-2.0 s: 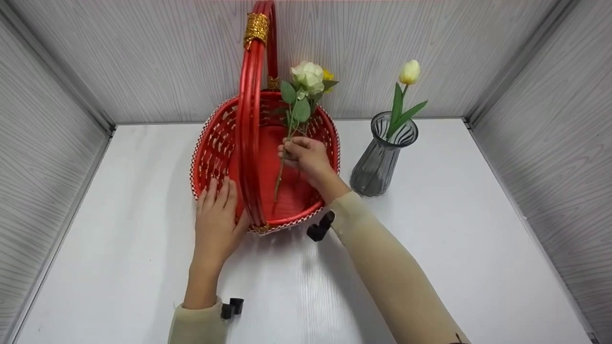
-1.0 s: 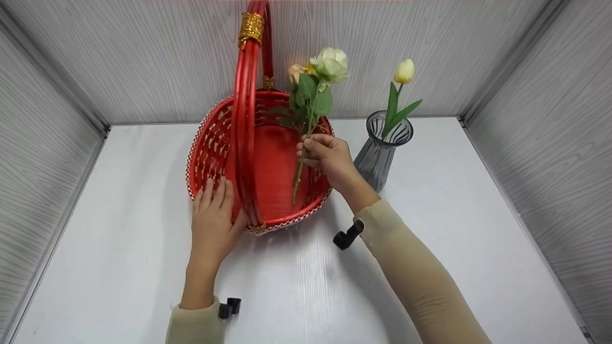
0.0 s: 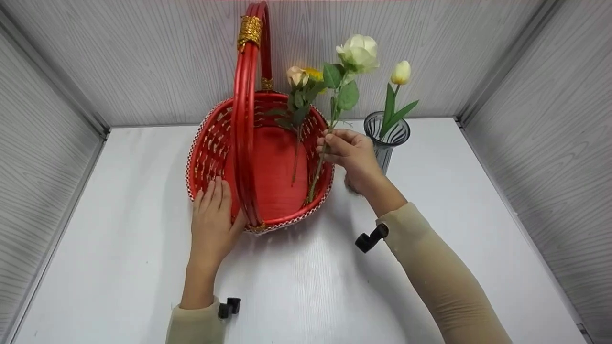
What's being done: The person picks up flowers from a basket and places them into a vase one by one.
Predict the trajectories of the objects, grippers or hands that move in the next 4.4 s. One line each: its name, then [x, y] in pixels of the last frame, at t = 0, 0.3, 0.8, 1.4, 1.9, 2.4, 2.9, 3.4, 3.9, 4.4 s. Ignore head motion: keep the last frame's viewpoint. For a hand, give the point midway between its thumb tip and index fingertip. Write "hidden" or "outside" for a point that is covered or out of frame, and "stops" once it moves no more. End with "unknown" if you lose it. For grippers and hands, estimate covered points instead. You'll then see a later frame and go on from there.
white rose: [341, 93] [356, 87] [384, 82] [406, 80] [431, 79] [458, 76] [489, 69] [499, 73] [490, 67] [471, 61]
right hand: [321, 132] [333, 128] [354, 120] [373, 115] [394, 109] [415, 105] [433, 96] [438, 95] [429, 95] [416, 98]

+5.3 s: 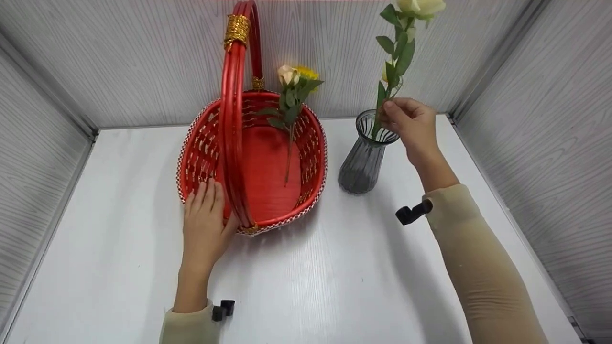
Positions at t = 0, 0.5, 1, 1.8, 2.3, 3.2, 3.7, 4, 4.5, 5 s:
white rose: [398, 59] [380, 65] [375, 83] [367, 107] stops
right hand: [379, 101] [371, 107] [375, 114] [365, 114] [344, 122] [310, 131] [295, 132] [286, 133] [283, 129] [290, 130]

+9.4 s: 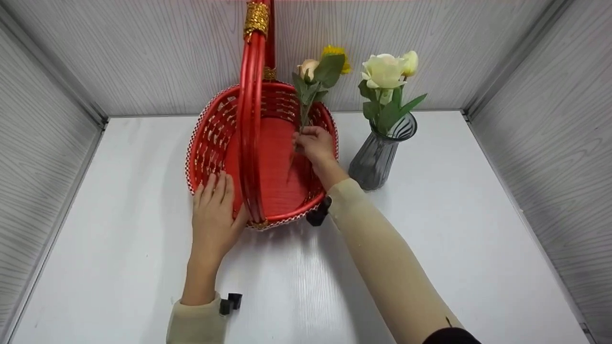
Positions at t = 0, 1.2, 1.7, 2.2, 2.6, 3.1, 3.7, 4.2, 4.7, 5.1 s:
yellow sunflower: [316, 93] [317, 90] [309, 86] [313, 89] [315, 77] [320, 77] [325, 75] [344, 73] [384, 74] [407, 72]
small peach rose: [304, 109] [303, 130] stops
right hand: [295, 130] [294, 128] [291, 123] [291, 125] [295, 127] [300, 132] [307, 137] [321, 138] [347, 134] [366, 130]

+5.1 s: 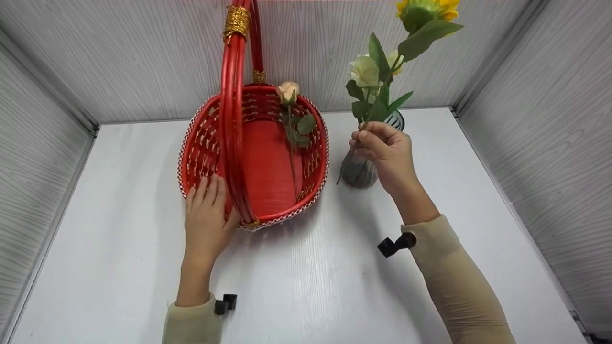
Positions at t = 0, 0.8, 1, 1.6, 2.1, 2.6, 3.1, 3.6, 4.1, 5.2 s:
yellow sunflower: [391, 71] [434, 68] [448, 67] [493, 60] [482, 57] [455, 55] [444, 57] [439, 61] [424, 67] [405, 94]
right hand: [354, 129] [388, 117] [398, 111] [425, 93] [416, 98] [407, 96] [402, 93] [398, 95] [393, 92] [392, 104]

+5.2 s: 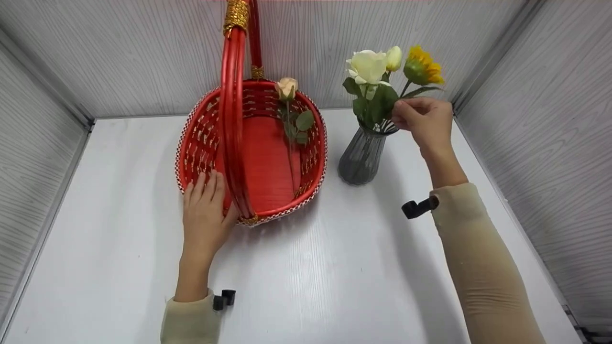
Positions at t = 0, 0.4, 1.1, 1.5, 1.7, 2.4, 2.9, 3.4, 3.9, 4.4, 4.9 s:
right hand: [391, 101] [383, 109] [337, 125] [313, 132] [304, 134] [289, 130] [295, 127] [291, 127] [288, 133] [287, 141] [285, 148]

